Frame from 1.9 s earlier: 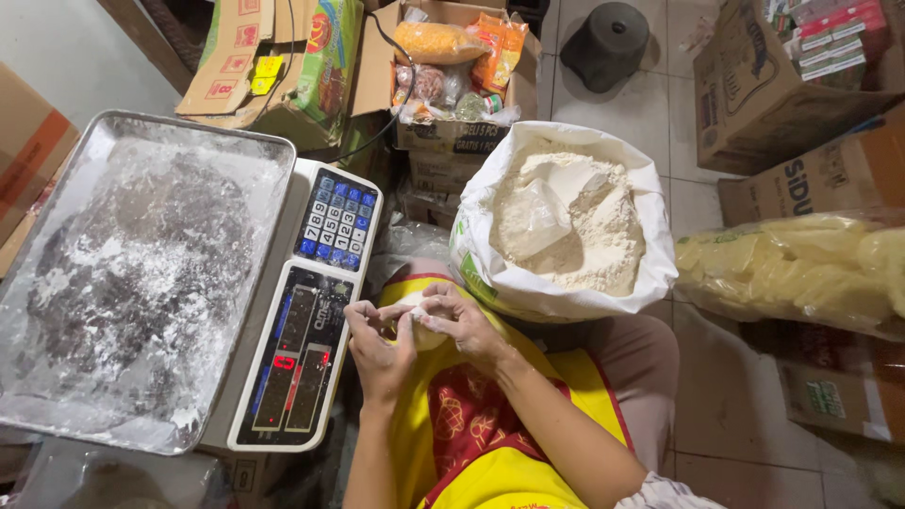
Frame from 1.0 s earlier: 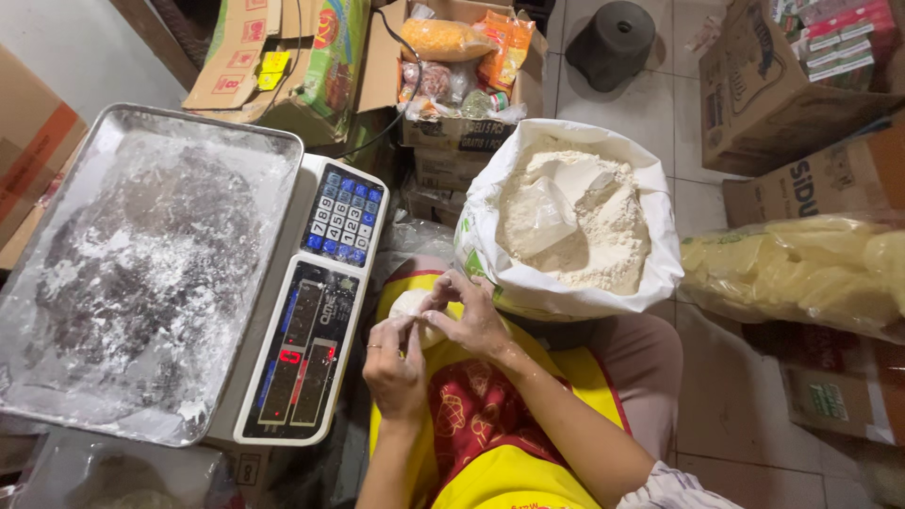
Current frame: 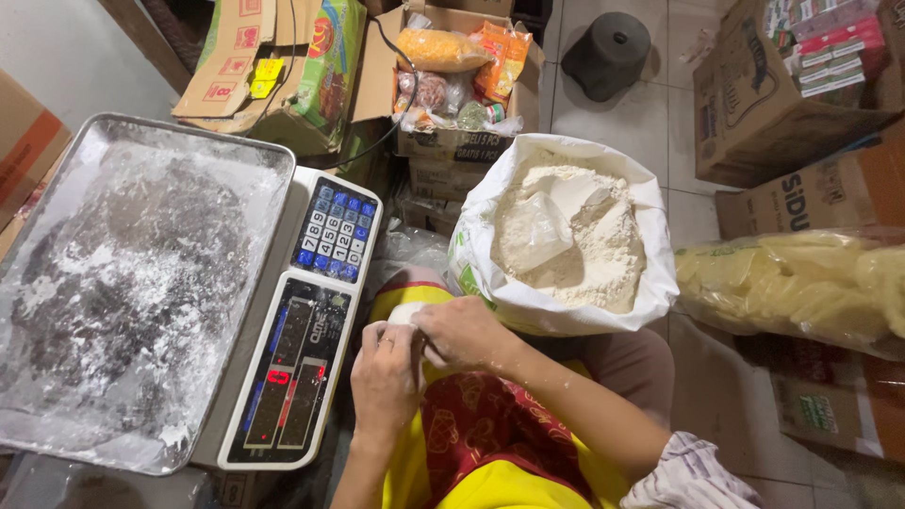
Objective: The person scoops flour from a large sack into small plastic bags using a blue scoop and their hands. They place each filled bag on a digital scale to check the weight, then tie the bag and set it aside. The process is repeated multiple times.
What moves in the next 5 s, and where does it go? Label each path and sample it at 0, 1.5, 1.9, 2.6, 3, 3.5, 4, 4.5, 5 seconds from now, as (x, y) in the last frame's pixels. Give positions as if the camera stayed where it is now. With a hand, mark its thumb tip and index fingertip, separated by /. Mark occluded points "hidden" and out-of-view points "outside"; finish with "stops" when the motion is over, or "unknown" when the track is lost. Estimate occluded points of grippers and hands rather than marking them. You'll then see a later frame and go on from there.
small plastic bag of flour: (407, 320) (639, 370) (786, 469) outside hidden hidden hidden hidden hidden
left hand: (414, 343)/(410, 336) (556, 308)/(562, 313) (632, 430)/(631, 406) (594, 412)/(601, 399) (585, 375)/(590, 362) (282, 441)/(273, 424) outside outside outside
right hand: (423, 344)/(430, 331) (583, 423)/(598, 327) (749, 445)/(735, 422) (794, 335)/(797, 324) (637, 341)/(633, 319) (325, 395)/(320, 377) outside outside (5, 327)/(45, 310)

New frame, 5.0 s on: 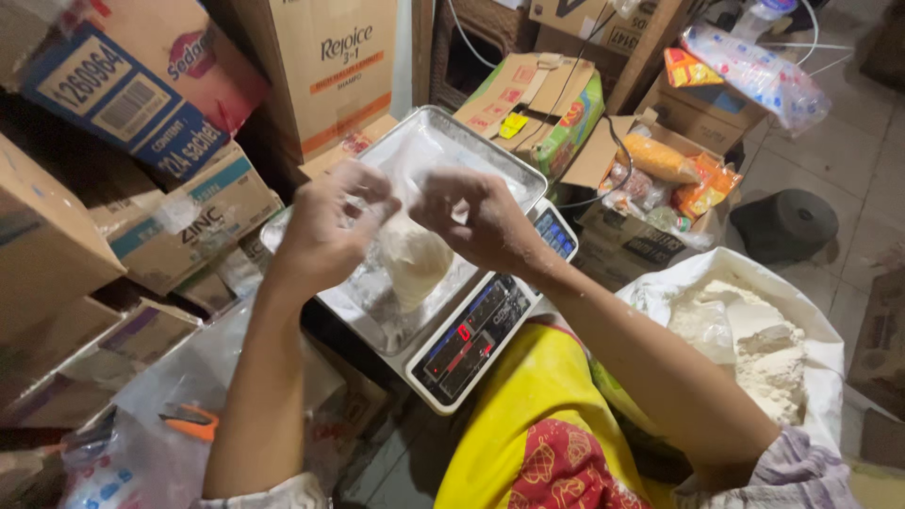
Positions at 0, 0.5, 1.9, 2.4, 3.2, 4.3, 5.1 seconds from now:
small plastic bag of flour: (413, 252) (429, 236) (433, 237) (442, 228) (429, 218) stops
blue plastic scoop: hidden hidden hidden hidden outside (2, 81) (754, 289)
left hand: (391, 204)/(385, 193) (432, 187)/(421, 185) (387, 184)/(392, 183) (413, 176)/(389, 145) (49, 139)/outside (3, 190)/outside (656, 358)/(652, 326)
right hand: (413, 214)/(431, 215) (444, 178)/(435, 162) (474, 178)/(468, 174) (462, 196)/(439, 171) (445, 179)/(436, 156) (416, 271)/(398, 251) (801, 343)/(794, 318)

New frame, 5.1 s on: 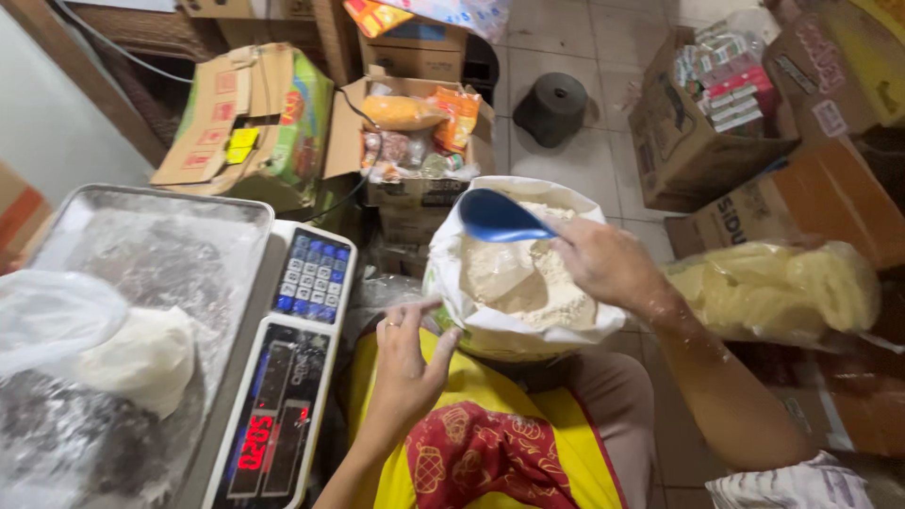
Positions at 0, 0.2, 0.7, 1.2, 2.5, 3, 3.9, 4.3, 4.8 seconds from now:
small plastic bag of flour: (113, 351) (113, 351) (113, 351) (113, 351) (145, 368) (140, 371) (134, 361) (137, 368) (109, 347)
blue plastic scoop: (502, 219) (549, 215) (545, 222) (552, 232) (40, 298) (14, 351) outside (101, 268) (363, 246)
left hand: (453, 336)/(438, 306) (469, 293)/(461, 271) (481, 296)/(466, 269) (463, 302)/(444, 279) (43, 360)/outside (28, 364)/outside (15, 369)/outside (29, 356)/outside (160, 367)/(107, 386)
right hand: (555, 246)/(544, 224) (590, 243)/(586, 225) (566, 243)/(569, 249) (588, 245)/(584, 244) (138, 265)/(150, 264) (119, 298)/(144, 299) (95, 315)/(107, 294) (210, 227)/(190, 214) (423, 226)/(421, 213)

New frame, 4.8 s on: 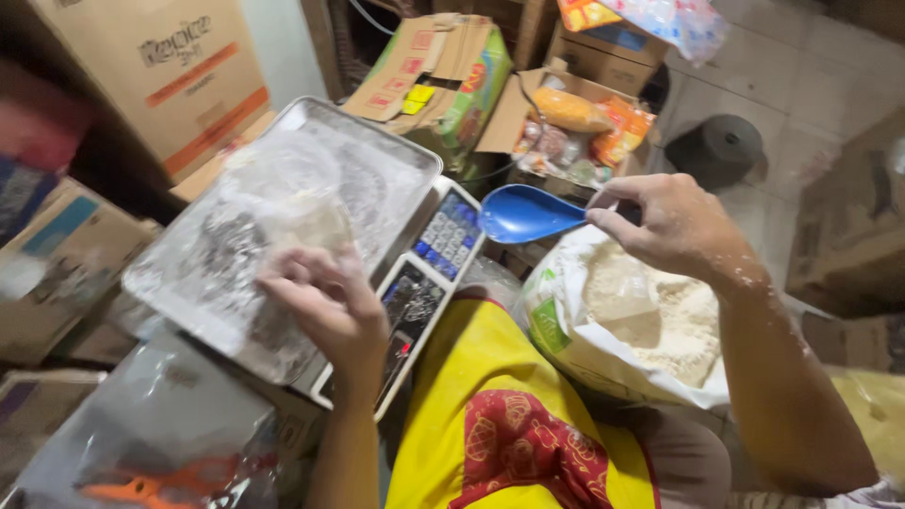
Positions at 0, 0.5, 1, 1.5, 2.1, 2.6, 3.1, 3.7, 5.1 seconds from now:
blue plastic scoop: (529, 215) (693, 236) (657, 237) (592, 216) (287, 175) (449, 172) (693, 231) (663, 252) (480, 141)
left hand: (346, 253)/(307, 252) (580, 345)/(572, 318) (558, 346)/(548, 321) (504, 318)/(493, 293) (422, 296)/(389, 272) (468, 307)/(447, 280) (534, 331)/(523, 306) (511, 340)/(499, 311) (265, 311)/(222, 297)
right hand: (595, 217)/(594, 204) (729, 252)/(724, 252) (705, 257)/(703, 252) (665, 229)/(653, 226) (360, 168)/(358, 155) (526, 182)/(516, 163) (729, 262)/(730, 256) (694, 277)/(688, 266) (578, 161)/(556, 146)

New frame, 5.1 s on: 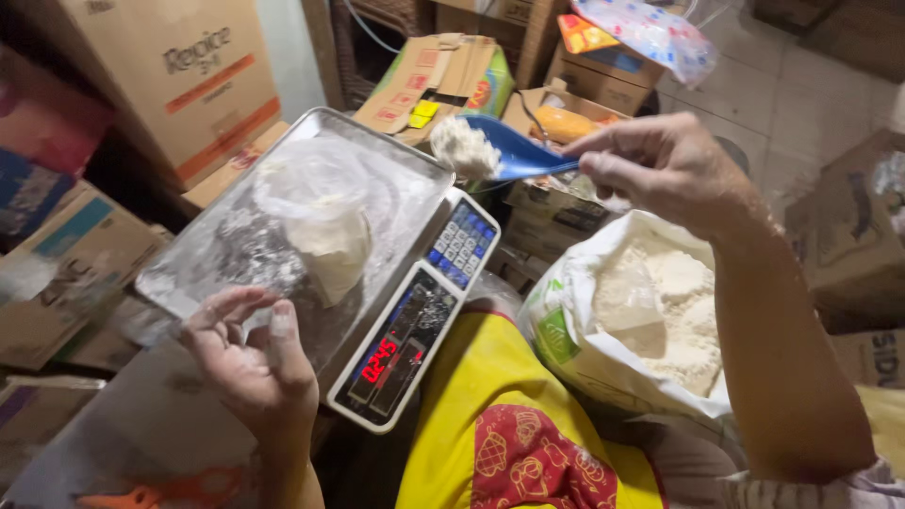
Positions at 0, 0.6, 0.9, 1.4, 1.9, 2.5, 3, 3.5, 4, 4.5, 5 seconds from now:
blue plastic scoop: (495, 150) (342, 145) (331, 154) (358, 150) (446, 250) (704, 239) (655, 248) (322, 365) (174, 434) (154, 433) (153, 405)
left hand: (285, 310)/(243, 295) (316, 277)/(258, 247) (298, 220)/(248, 205) (300, 252)/(258, 234) (371, 286)/(373, 283) (588, 346)/(585, 342) (565, 342)/(560, 333) (259, 439)/(240, 435) (161, 483)/(173, 464) (212, 468)/(206, 452) (236, 364)/(223, 339)
right hand: (589, 169)/(568, 156) (427, 153)/(412, 134) (411, 161)/(404, 150) (438, 160)/(427, 146) (519, 256)/(506, 250) (740, 278)/(737, 263) (714, 283)/(707, 266) (436, 381)/(417, 363) (234, 466)/(227, 446) (227, 474)/(210, 449) (351, 211)/(346, 195)

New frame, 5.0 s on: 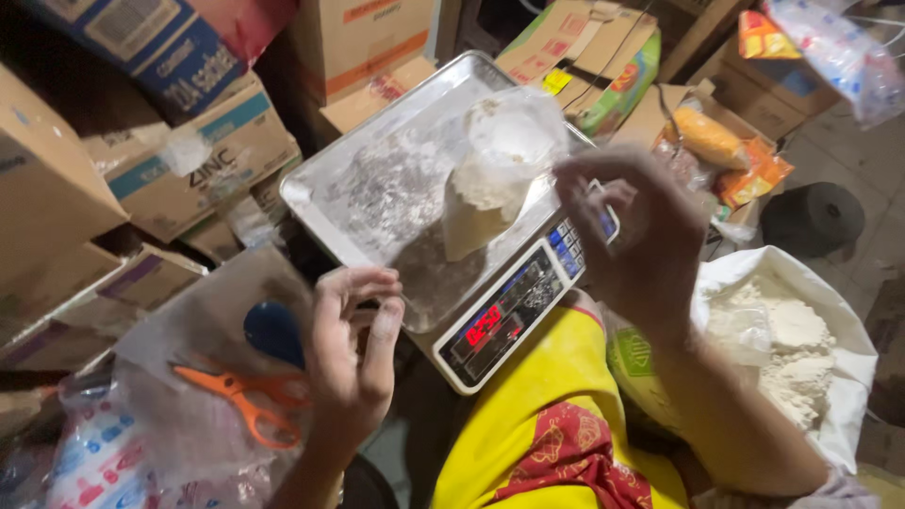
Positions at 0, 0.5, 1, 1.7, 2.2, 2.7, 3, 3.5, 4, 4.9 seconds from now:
small plastic bag of flour: (495, 177) (496, 188) (507, 152) (515, 172) (547, 209) (532, 264) (619, 275) (557, 14) (445, 205) (458, 249)
left hand: (390, 306)/(380, 277) (471, 156)/(472, 147) (460, 83)/(450, 84) (477, 75)/(471, 50) (529, 158)/(527, 149) (557, 239)/(565, 230) (660, 273)/(647, 254) outside (445, 167)/(450, 154) (441, 227)/(450, 203)
right hand: (564, 189)/(568, 172) (534, 117)/(509, 98) (583, 86)/(557, 45) (495, 138)/(513, 106) (480, 50)/(521, 56) (589, 246)/(617, 213) (690, 261)/(686, 257) (484, 93)/(467, 112) (469, 150)/(459, 166) (451, 225)/(449, 202)

